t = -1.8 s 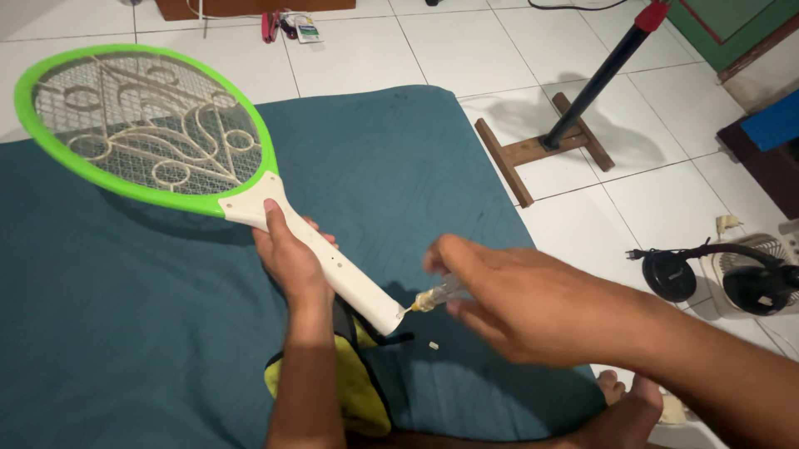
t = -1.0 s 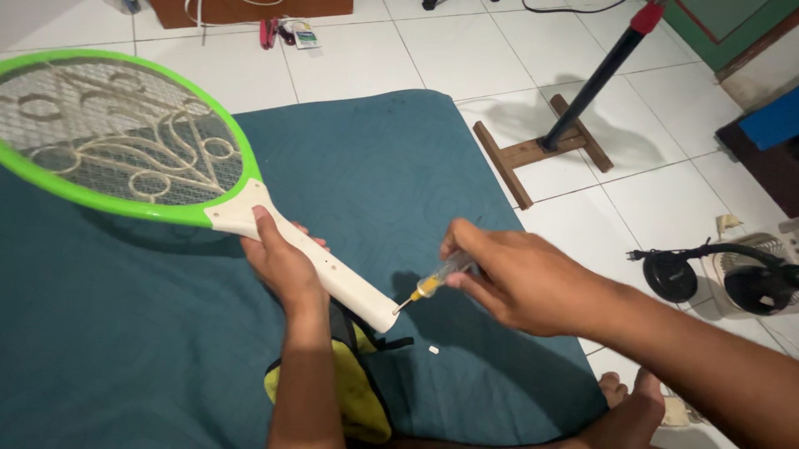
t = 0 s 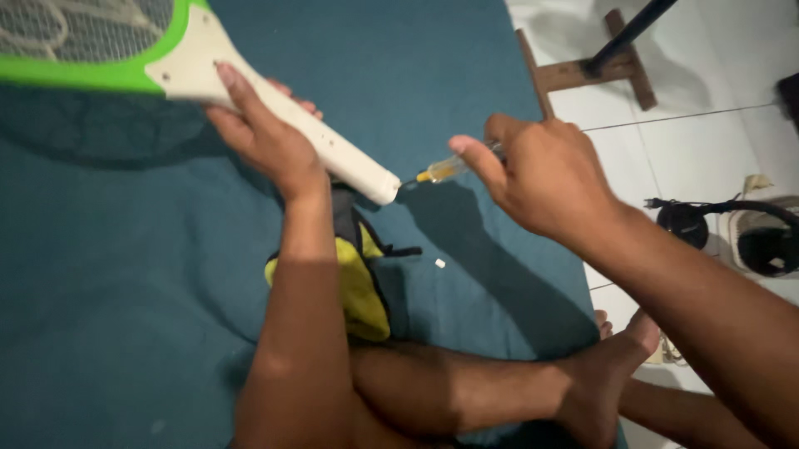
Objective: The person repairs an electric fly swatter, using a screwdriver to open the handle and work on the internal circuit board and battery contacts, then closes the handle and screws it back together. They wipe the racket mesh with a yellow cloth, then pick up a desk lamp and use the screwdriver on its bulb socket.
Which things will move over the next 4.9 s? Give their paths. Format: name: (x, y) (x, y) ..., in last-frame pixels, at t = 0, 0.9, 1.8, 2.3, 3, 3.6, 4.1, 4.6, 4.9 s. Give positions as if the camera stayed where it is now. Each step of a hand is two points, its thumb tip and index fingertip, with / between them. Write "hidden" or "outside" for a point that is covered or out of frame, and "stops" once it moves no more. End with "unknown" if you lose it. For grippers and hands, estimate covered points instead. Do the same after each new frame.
green and white electric fly swatter: (131, 25) (146, 49) (162, 50) (179, 52) (267, 14) (350, 8) (421, 21) stops
clear and yellow screwdriver: (444, 168) (453, 172) (463, 175) (550, 163) (519, 168) (549, 119) (523, 82) (517, 83) (512, 90)
left hand: (225, 80)/(239, 74) (233, 89)/(256, 84) (252, 95)/(271, 91) (263, 98)/(276, 93) (293, 94)/(344, 98) (341, 98)/(390, 110) (389, 108)/(430, 126) (395, 111)/(433, 122) (396, 109)/(435, 119)
right hand: (470, 167)/(497, 157) (461, 169)/(491, 162) (477, 187)/(494, 166) (567, 164)/(574, 160) (527, 167)/(536, 164) (587, 120)/(589, 111) (558, 83)/(562, 75) (549, 88)/(553, 80) (543, 94)/(546, 88)

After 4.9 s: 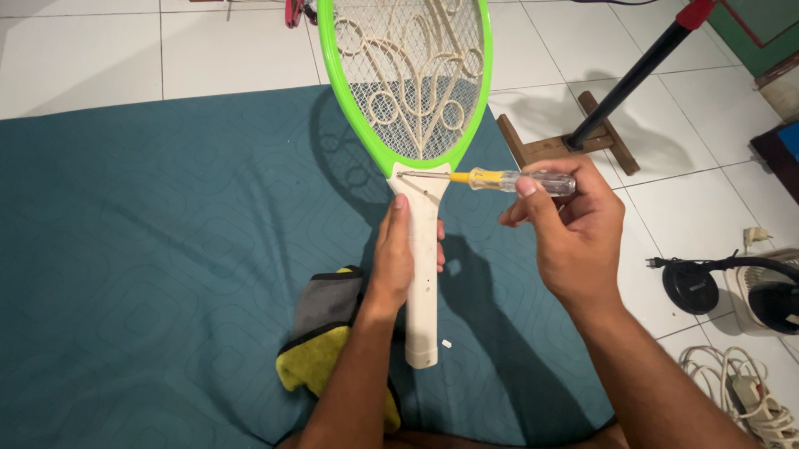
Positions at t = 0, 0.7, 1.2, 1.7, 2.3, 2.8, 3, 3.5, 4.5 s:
green and white electric fly swatter: (416, 122) (414, 123) (414, 123) (409, 127) (404, 127) (406, 135) (405, 139) (404, 150) (414, 154)
clear and yellow screwdriver: (497, 180) (531, 188) (535, 184) (527, 187) (526, 192) (534, 188) (531, 196) (543, 206) (527, 202)
left hand: (396, 197)/(432, 202) (392, 195)/(434, 215) (397, 196)/(432, 205) (392, 193)/(433, 225) (392, 190)/(434, 225) (433, 215)/(440, 196) (432, 204)/(437, 203) (431, 202)/(435, 209) (439, 208)/(444, 206)
right hand: (525, 182)/(527, 176) (568, 188)/(559, 191) (570, 188)/(564, 186) (557, 197)/(559, 188) (554, 205)/(556, 190) (567, 187)/(567, 179) (562, 196)/(562, 186) (572, 208)/(578, 193) (548, 206)/(554, 190)

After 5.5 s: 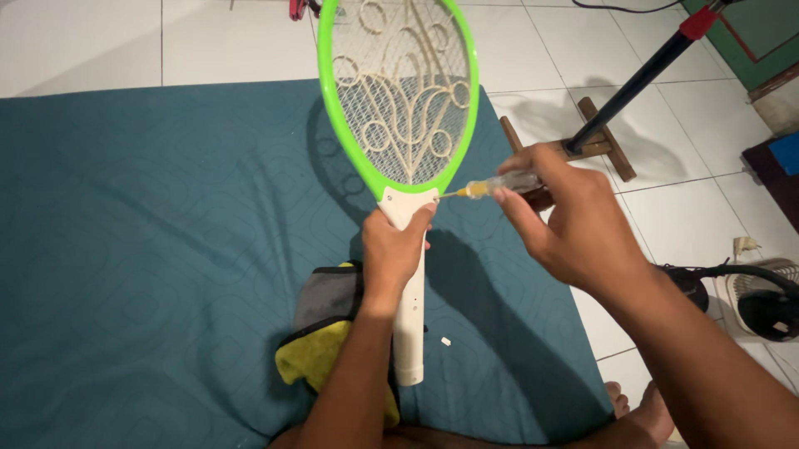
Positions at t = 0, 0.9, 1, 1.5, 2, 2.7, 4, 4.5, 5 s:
green and white electric fly swatter: (406, 150) (367, 145) (361, 147) (339, 147) (344, 136) (357, 144) (369, 149) (368, 135) (389, 138)
clear and yellow screwdriver: (492, 186) (464, 178) (457, 176) (443, 174) (443, 161) (447, 165) (447, 170) (472, 165) (455, 185)
left hand: (430, 205)/(428, 204) (401, 199)/(397, 201) (397, 200)/(395, 199) (383, 196)/(382, 195) (385, 194)/(384, 194) (395, 200)/(393, 199) (405, 203)/(404, 202) (404, 195)/(402, 194) (415, 194)/(412, 191)
right hand: (494, 193)/(507, 172) (474, 174)/(513, 173) (466, 173)/(500, 171) (454, 183)/(470, 148) (451, 166)/(474, 142) (446, 165)/(479, 150) (445, 171)/(470, 136) (488, 144)/(519, 166) (475, 177)/(506, 186)

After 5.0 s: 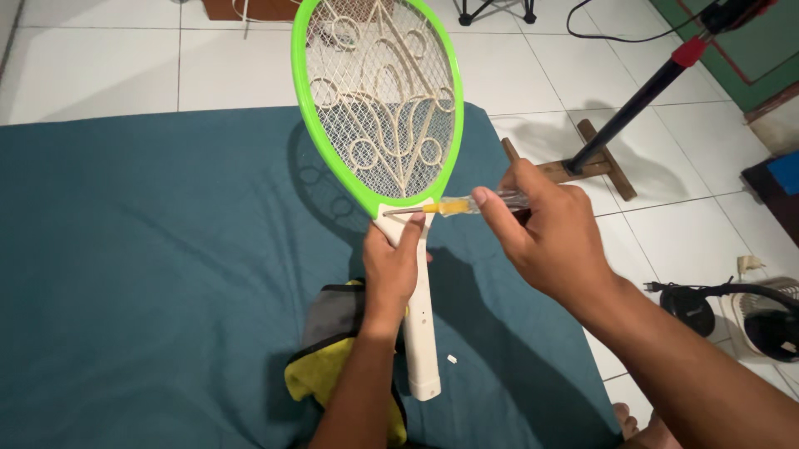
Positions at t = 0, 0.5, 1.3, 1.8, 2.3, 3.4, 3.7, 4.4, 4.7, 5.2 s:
green and white electric fly swatter: (395, 160) (393, 166) (392, 173) (395, 172) (386, 161) (385, 166) (379, 166) (376, 162) (389, 167) (379, 147)
clear and yellow screwdriver: (459, 205) (447, 201) (441, 196) (445, 183) (441, 186) (436, 192) (435, 192) (438, 198) (437, 207) (424, 205)
left hand: (420, 213)/(417, 210) (420, 216)/(415, 215) (416, 219)/(409, 220) (424, 224)/(414, 217) (414, 217)/(404, 211) (412, 220)/(403, 212) (407, 217)/(398, 210) (407, 219)/(394, 212) (407, 222)/(397, 217) (403, 212)/(387, 197)
right hand: (478, 197)/(508, 205) (463, 219)/(468, 179) (460, 183)/(495, 180) (450, 181)/(472, 149) (451, 187)/(482, 162) (430, 191)/(455, 172) (437, 191)/(463, 156) (451, 188)/(485, 186) (455, 223)/(477, 205) (448, 229)/(448, 210)

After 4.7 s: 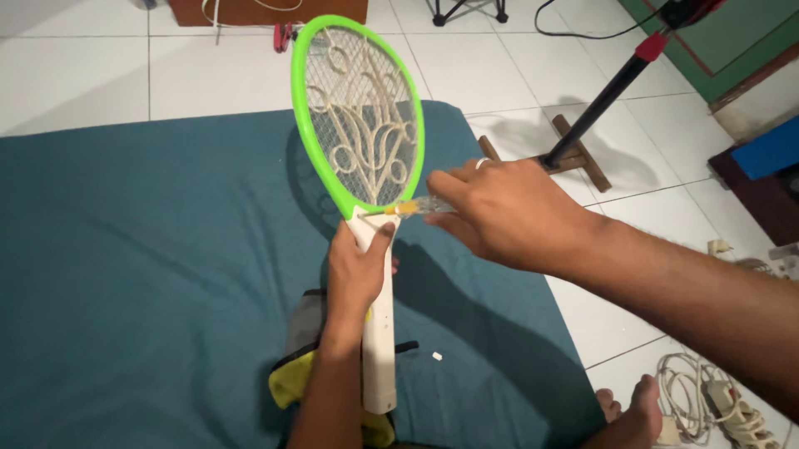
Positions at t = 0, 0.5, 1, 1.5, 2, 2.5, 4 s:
green and white electric fly swatter: (368, 168) (356, 149) (341, 142) (340, 141) (345, 144) (279, 132) (340, 142)
clear and yellow screwdriver: (416, 207) (403, 205) (394, 205) (378, 205) (397, 209) (439, 256) (450, 297)
yellow and gray cloth: (301, 353) (301, 353) (301, 353) (301, 353) (301, 353) (301, 353) (379, 291)
left hand: (389, 223)/(379, 218) (383, 213)/(367, 199) (374, 208)/(358, 198) (373, 207)/(357, 199) (370, 213)/(355, 205) (325, 201)/(336, 186) (325, 213)/(369, 220)
right hand: (434, 221)/(455, 203) (428, 228)/(427, 209) (411, 218)/(411, 199) (411, 218)/(397, 202) (410, 219)/(389, 199) (431, 257)/(429, 256) (372, 292)/(376, 253)

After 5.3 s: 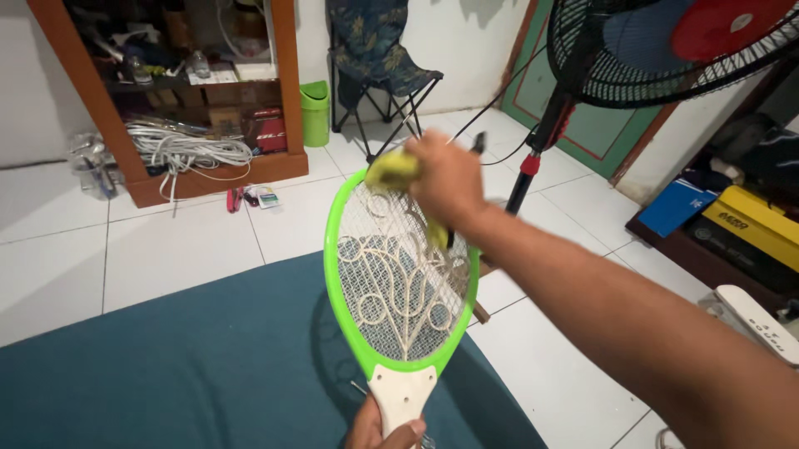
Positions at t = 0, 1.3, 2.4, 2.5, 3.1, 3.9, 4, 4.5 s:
green and white electric fly swatter: (402, 322) (431, 317) (272, 281) (244, 289) (298, 294) (378, 275) (380, 291) (412, 316)
yellow and gray cloth: (406, 181) (401, 148) (347, 409) outside outside (361, 338) (366, 391) (397, 191)
left hand: (421, 419)/(415, 357) (427, 425)/(396, 357) (275, 377)/(313, 362) (256, 376)/(297, 363) (298, 369)/(341, 358) (410, 347)/(401, 328) (413, 352)/(404, 331) (427, 349)/(415, 326)
right hand: (408, 181)/(406, 157) (398, 136)/(413, 121) (359, 422)/(361, 405) (355, 437)/(363, 433) outside/(392, 446) (357, 349)/(350, 307) (363, 396)/(346, 364) (397, 208)/(403, 181)

